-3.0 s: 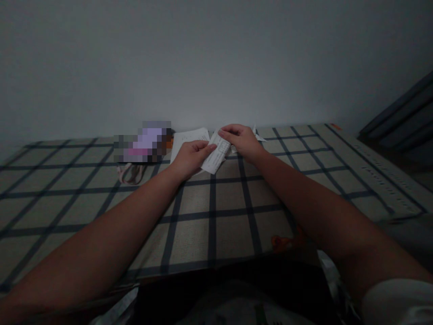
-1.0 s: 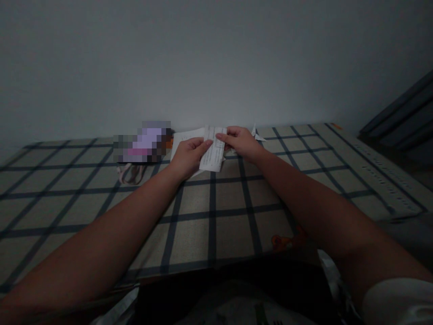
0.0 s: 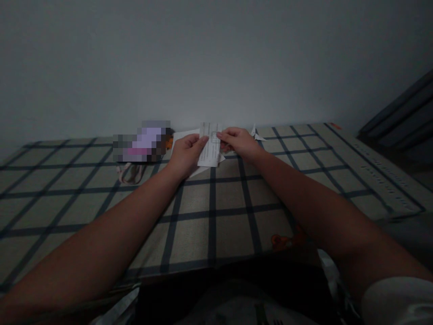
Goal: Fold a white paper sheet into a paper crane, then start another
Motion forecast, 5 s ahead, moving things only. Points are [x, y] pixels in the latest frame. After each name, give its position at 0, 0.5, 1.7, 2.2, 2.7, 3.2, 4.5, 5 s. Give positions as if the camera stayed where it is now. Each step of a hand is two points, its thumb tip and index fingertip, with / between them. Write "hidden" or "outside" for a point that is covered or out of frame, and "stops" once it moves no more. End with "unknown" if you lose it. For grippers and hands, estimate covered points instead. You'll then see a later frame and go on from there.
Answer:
folded white printed paper: [210, 144] [213, 142] [209, 128] [207, 131] [203, 130] [197, 130] [211, 141] [213, 137]
right hand: [213, 132]/[219, 140] [217, 131]/[220, 136] [217, 133]/[218, 138] [216, 137]/[219, 141] [215, 138]/[220, 143] [216, 138]/[220, 146] [218, 139]/[218, 136] [219, 135]/[220, 135]

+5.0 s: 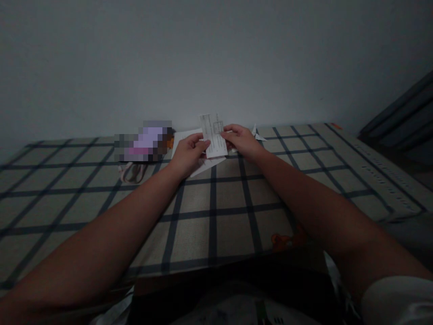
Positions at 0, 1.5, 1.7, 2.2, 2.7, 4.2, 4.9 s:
folded white printed paper: [214, 136] [201, 129] [208, 131] [214, 130] [213, 137] [212, 146] [218, 146]
left hand: [213, 142]/[213, 136] [205, 138]/[206, 132] [206, 141]/[210, 135] [212, 139]/[210, 136] [214, 141]/[205, 146] [211, 140]/[208, 141] [210, 142]/[208, 145]
right hand: [220, 134]/[221, 134] [220, 137]/[215, 127] [215, 139]/[216, 138] [220, 136]/[221, 136] [218, 136]/[220, 136] [216, 140]/[219, 144] [217, 136]/[221, 138]

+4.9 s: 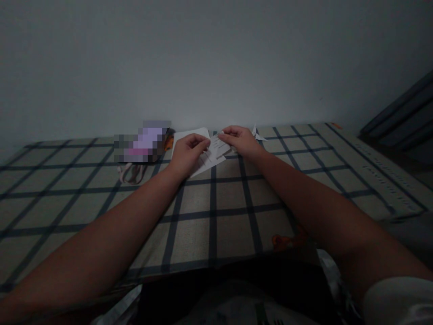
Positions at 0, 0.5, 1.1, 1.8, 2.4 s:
folded white printed paper: [218, 146] [217, 142] [216, 155] [218, 160] [218, 160]
left hand: [210, 142]/[207, 145] [210, 140]/[206, 143] [212, 144]/[212, 145] [213, 150]/[218, 148] [217, 148]/[217, 150]
right hand: [217, 136]/[221, 138] [216, 139]/[218, 141] [214, 155]/[217, 156] [216, 161]/[219, 161] [216, 159]/[219, 161]

